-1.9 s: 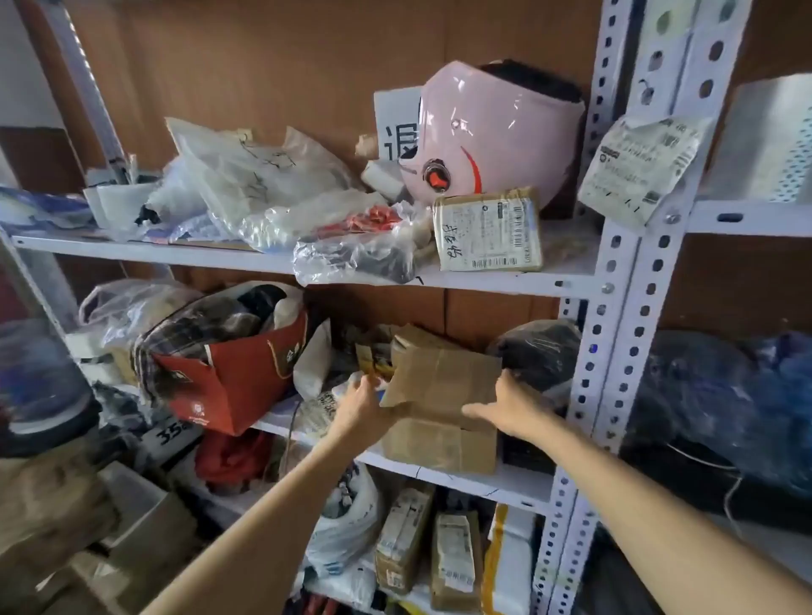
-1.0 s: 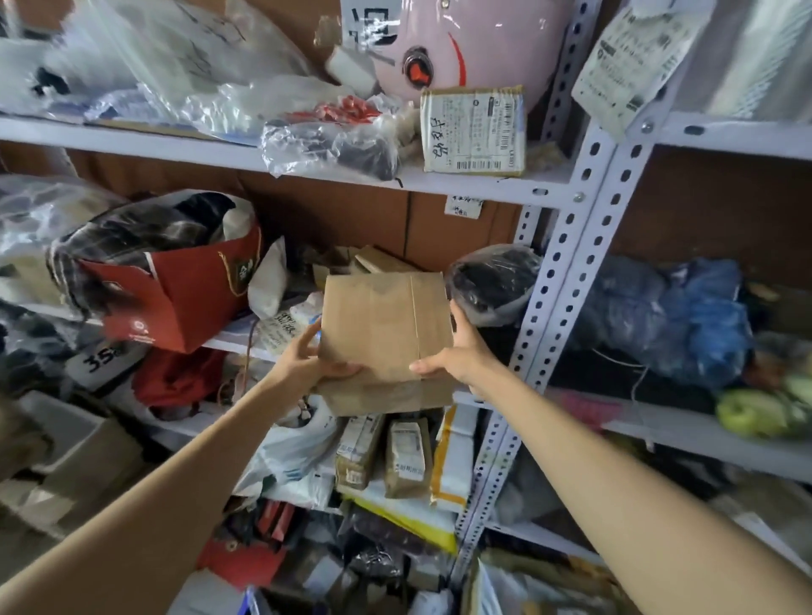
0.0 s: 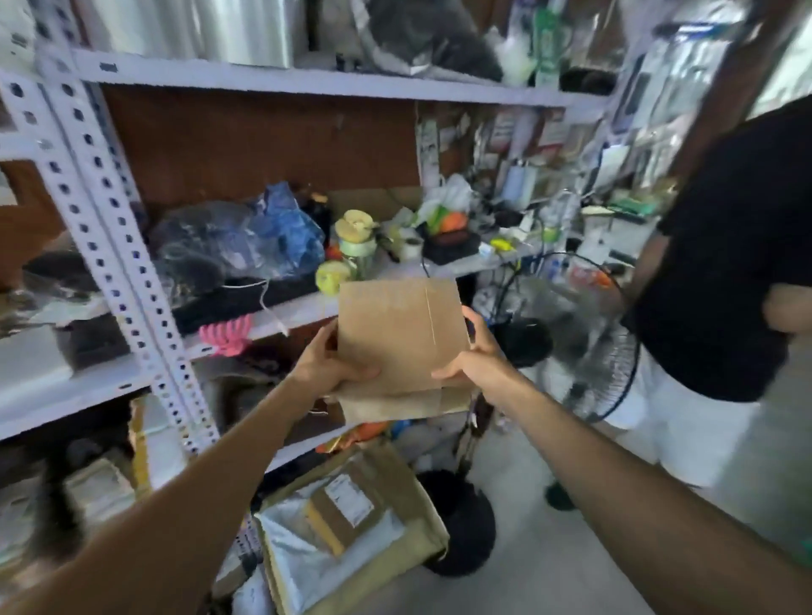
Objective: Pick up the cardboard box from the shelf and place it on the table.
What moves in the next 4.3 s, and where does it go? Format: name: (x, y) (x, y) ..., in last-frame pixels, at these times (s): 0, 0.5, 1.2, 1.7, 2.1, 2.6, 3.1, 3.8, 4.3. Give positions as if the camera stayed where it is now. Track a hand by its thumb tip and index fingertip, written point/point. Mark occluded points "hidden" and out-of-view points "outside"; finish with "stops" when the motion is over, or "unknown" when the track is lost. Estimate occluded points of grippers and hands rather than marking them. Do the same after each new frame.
brown cardboard box: (402, 349) (616, 390) outside hidden hidden hidden hidden hidden hidden
left hand: (375, 376)/(348, 324) (575, 396)/(577, 341) outside unknown
right hand: (430, 372)/(455, 308) (637, 429)/(702, 392) unknown

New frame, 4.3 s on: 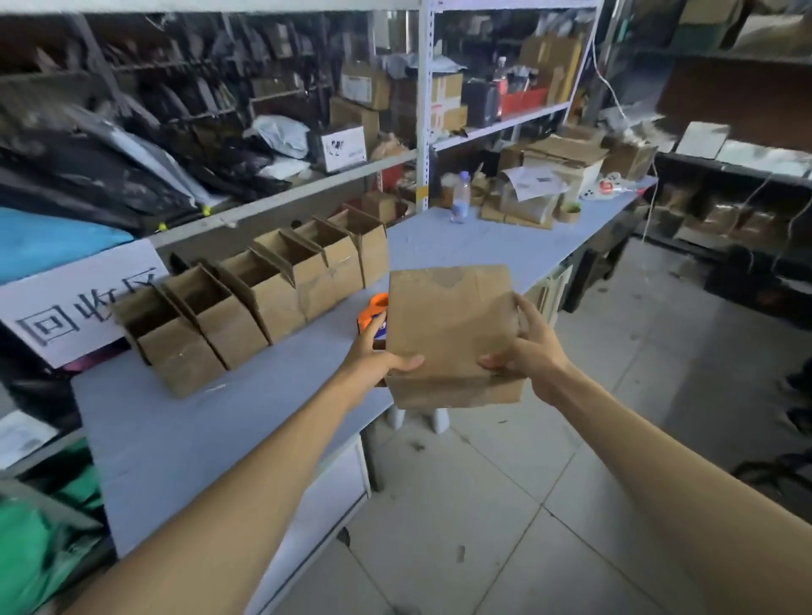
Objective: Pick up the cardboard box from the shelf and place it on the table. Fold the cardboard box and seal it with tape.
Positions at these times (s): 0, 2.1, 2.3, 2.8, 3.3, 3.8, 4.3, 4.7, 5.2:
brown cardboard box: (454, 335) (321, 295) (317, 315) (312, 321) (302, 324) (296, 313) (301, 313) (300, 313) (298, 322)
left hand: (425, 355)/(396, 307) (307, 325)/(289, 328) (301, 296)/(279, 323) (281, 310)/(244, 327) (244, 336)/(241, 340) (260, 326)/(248, 321) (266, 325)/(254, 322) (277, 322)/(261, 329) (285, 350)/(265, 338)
right hand: (483, 363)/(509, 295) (369, 293)/(364, 309) (328, 304)/(313, 299) (320, 298)/(306, 295) (316, 298)/(310, 282) (317, 299)/(312, 285) (324, 303)/(316, 286) (325, 306)/(318, 290) (328, 319)/(322, 305)

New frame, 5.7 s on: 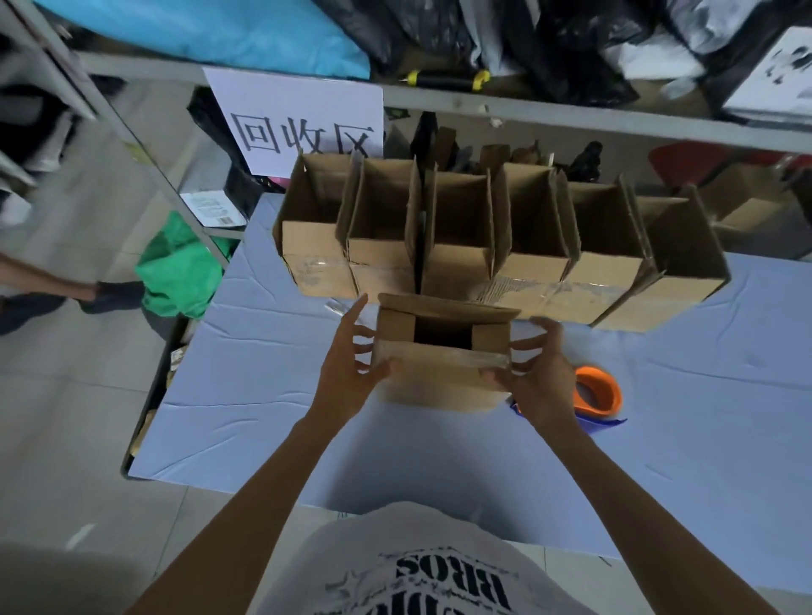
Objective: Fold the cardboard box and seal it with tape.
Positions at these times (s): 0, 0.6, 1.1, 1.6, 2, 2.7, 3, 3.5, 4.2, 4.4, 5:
brown cardboard box: (443, 354) (445, 356) (445, 356) (456, 367) (462, 367) (493, 371) stops
orange and blue tape dispenser: (584, 397) (584, 397) (584, 397) (568, 402) (570, 391) (539, 333) (531, 335) (522, 333) (515, 328) (519, 331) (511, 340)
left hand: (398, 358)/(369, 301) (403, 339)/(389, 338) (403, 339)/(389, 322) (422, 351)/(397, 330) (422, 351)/(403, 332) (463, 346)/(433, 328) (450, 330)/(428, 306) (465, 328)/(475, 326) (438, 329)/(441, 331) (421, 326)/(427, 333) (401, 338)/(410, 339)
right hand: (483, 364)/(526, 315) (489, 345)/(503, 347) (481, 344)/(512, 330) (563, 414)/(579, 389) (574, 418)/(578, 392) (547, 375)/(536, 309) (535, 378)/(530, 308) (527, 370)/(527, 296) (519, 363)/(509, 297) (527, 370)/(513, 298) (509, 375)/(503, 306)

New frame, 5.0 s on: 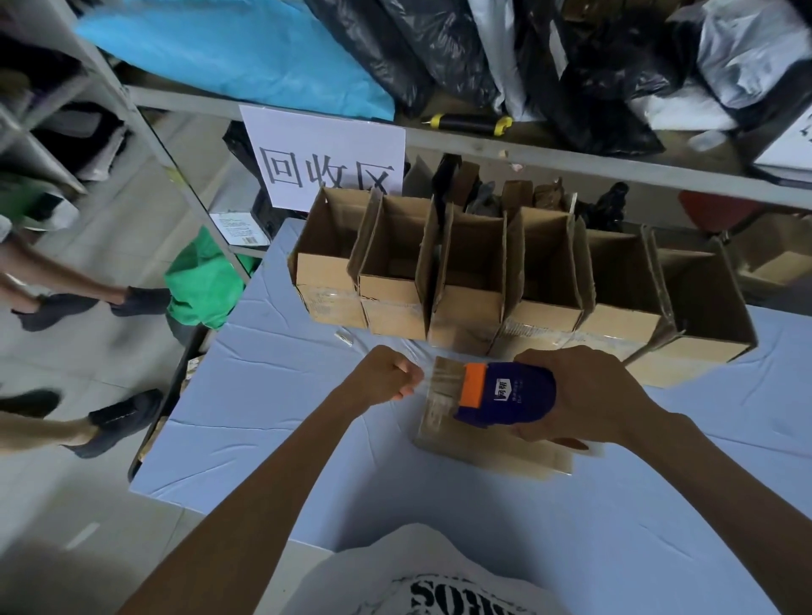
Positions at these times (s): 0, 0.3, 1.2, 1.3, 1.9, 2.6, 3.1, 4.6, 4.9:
brown cardboard box: (495, 421) (495, 421) (495, 421) (495, 421) (468, 418) (425, 409) stops
orange and blue tape dispenser: (513, 397) (511, 400) (497, 397) (492, 397) (503, 397) (552, 419) (554, 417) (576, 404) (561, 425)
left hand: (404, 379)/(412, 382) (404, 385)/(412, 392) (446, 388)/(434, 389) (436, 388)/(429, 391) (396, 383)/(406, 390) (357, 380)/(349, 370) (442, 404)/(447, 394) stops
right hand: (508, 434)/(508, 359) (506, 430)/(505, 358) (484, 416)/(488, 360) (477, 412)/(483, 359) (476, 415)/(477, 355) (521, 439)/(516, 372) (517, 438)/(514, 372) (533, 428)/(548, 376) (544, 448)/(542, 406)

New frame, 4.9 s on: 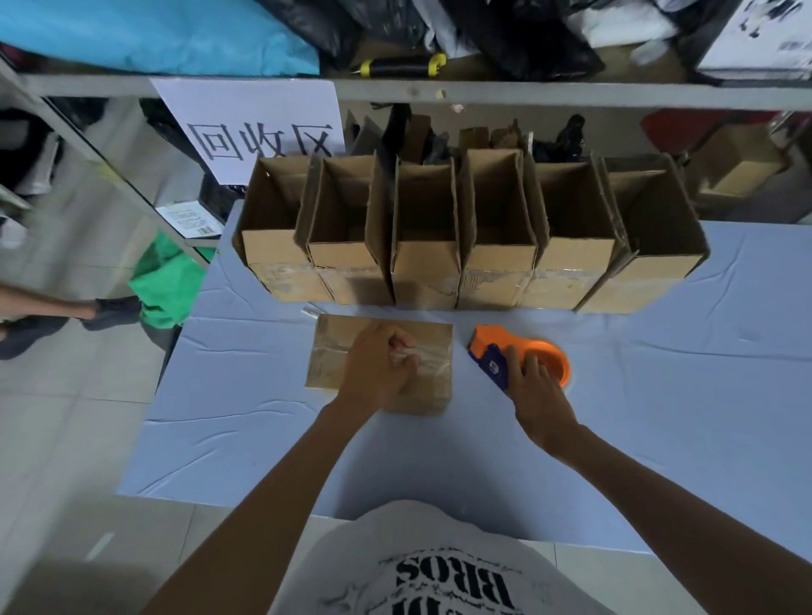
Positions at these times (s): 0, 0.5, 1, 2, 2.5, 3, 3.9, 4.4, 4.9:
brown cardboard box: (381, 364) (391, 362) (390, 360) (390, 375) (392, 377) (400, 404) (389, 406) stops
orange and blue tape dispenser: (518, 359) (514, 370) (514, 370) (514, 370) (514, 370) (514, 370) (512, 334) (494, 331) (506, 329)
left hand: (412, 357)/(412, 347) (336, 331)/(323, 339) (333, 337)/(330, 346) (372, 353)/(351, 303) (421, 343)/(399, 315) (438, 387)/(399, 338) (440, 349)/(416, 286) (434, 336)/(442, 325) (434, 314)/(443, 322)
right hand: (518, 388)/(511, 348) (453, 337)/(473, 368) (445, 339)/(467, 366) (442, 339)/(457, 360) (424, 331)/(443, 332) (439, 369)/(439, 355) (508, 373)/(521, 359) (499, 366)/(502, 313) (503, 353)/(502, 304)

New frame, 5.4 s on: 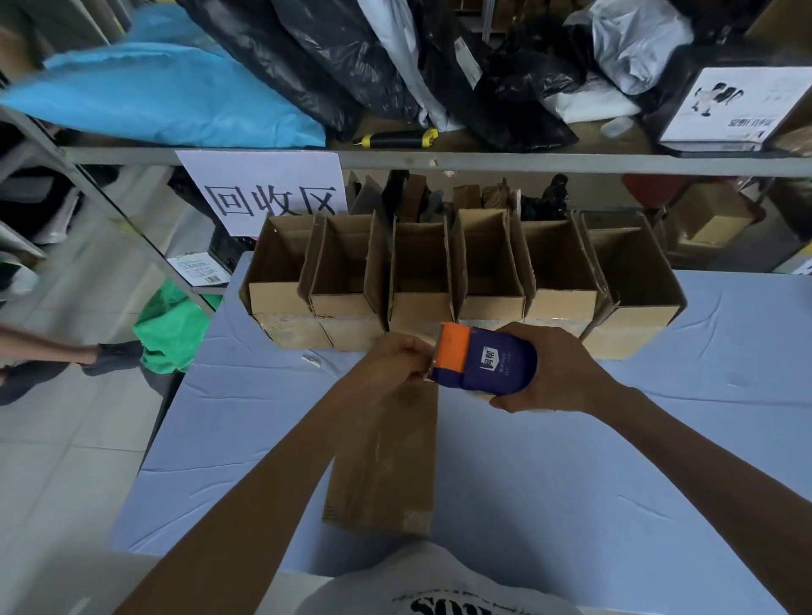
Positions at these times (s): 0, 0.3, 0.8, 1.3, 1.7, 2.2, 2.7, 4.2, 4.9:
brown cardboard box: (384, 457) (384, 457) (384, 457) (384, 457) (384, 457) (387, 454) (399, 449) (359, 435) (365, 435)
orange and blue tape dispenser: (485, 361) (482, 368) (525, 362) (517, 364) (513, 362) (508, 362) (513, 362) (478, 377) (490, 362)
left hand: (424, 357)/(431, 359) (413, 352)/(413, 358) (417, 357)/(410, 364) (418, 376)/(415, 376) (420, 372)/(419, 373) (412, 371)/(394, 338) (445, 395)/(399, 371) (415, 407)/(364, 340) (420, 398)/(367, 346)
right hand: (490, 401)/(490, 336) (491, 406)/(487, 341) (531, 409)/(524, 345) (523, 411)/(516, 353) (522, 409)/(516, 354) (519, 411)/(513, 355) (516, 405)/(508, 346) (479, 415)/(478, 357) (481, 392)/(486, 343)

